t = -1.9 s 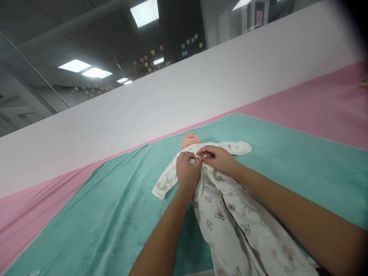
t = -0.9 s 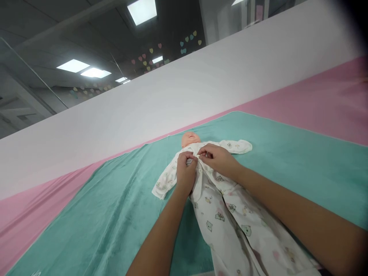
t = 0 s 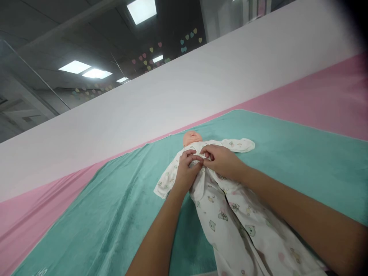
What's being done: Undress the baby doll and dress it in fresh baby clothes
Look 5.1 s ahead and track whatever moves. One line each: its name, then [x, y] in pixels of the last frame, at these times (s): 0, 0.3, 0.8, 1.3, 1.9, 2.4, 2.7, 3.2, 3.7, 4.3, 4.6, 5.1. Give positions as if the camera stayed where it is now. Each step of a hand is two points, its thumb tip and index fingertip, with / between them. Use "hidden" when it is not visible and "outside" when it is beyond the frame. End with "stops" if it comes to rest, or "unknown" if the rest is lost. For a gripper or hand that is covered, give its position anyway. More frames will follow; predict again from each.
left hand: [201, 163]/[204, 162] [201, 164]/[203, 164] [204, 168]/[204, 167] [204, 173]/[203, 170] [204, 169]/[201, 169] stops

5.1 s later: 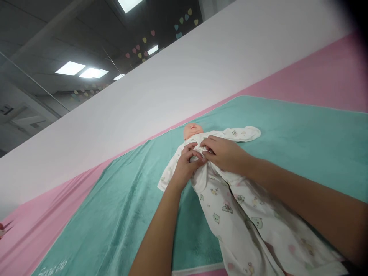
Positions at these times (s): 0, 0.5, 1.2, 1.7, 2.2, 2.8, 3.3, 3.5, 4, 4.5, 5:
right hand: [208, 150]/[204, 152] [208, 150]/[205, 152] [208, 150]/[205, 153] [207, 150]/[205, 152] [208, 150]/[205, 152] [209, 150]/[205, 153] [208, 153]/[204, 154] [207, 150]/[204, 151] [207, 151]/[205, 152] [209, 150]/[204, 151] [211, 147]/[206, 142]

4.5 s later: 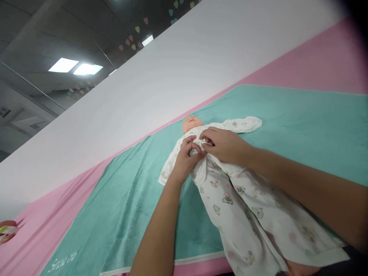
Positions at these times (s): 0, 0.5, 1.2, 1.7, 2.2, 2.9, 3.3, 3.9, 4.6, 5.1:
left hand: [204, 152]/[201, 154] [200, 151]/[201, 152] [205, 156]/[205, 156] [204, 151]/[203, 156] [200, 157]/[201, 159] [198, 154]/[203, 160] stops
right hand: [208, 143]/[203, 143] [210, 139]/[205, 135] [209, 152]/[218, 148] [220, 149]/[215, 146] [212, 154]/[208, 146] [205, 152]/[213, 156] [210, 155]/[215, 158] [208, 152]/[209, 152] [212, 155]/[211, 157] [209, 154]/[214, 158]

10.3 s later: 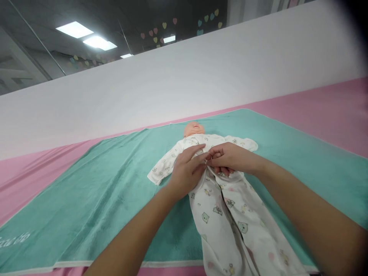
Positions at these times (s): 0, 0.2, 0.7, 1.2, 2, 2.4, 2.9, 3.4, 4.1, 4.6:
left hand: [204, 165]/[211, 154] [205, 165]/[211, 160] [205, 165]/[208, 160] [206, 163]/[211, 163] [204, 164]/[208, 164] stops

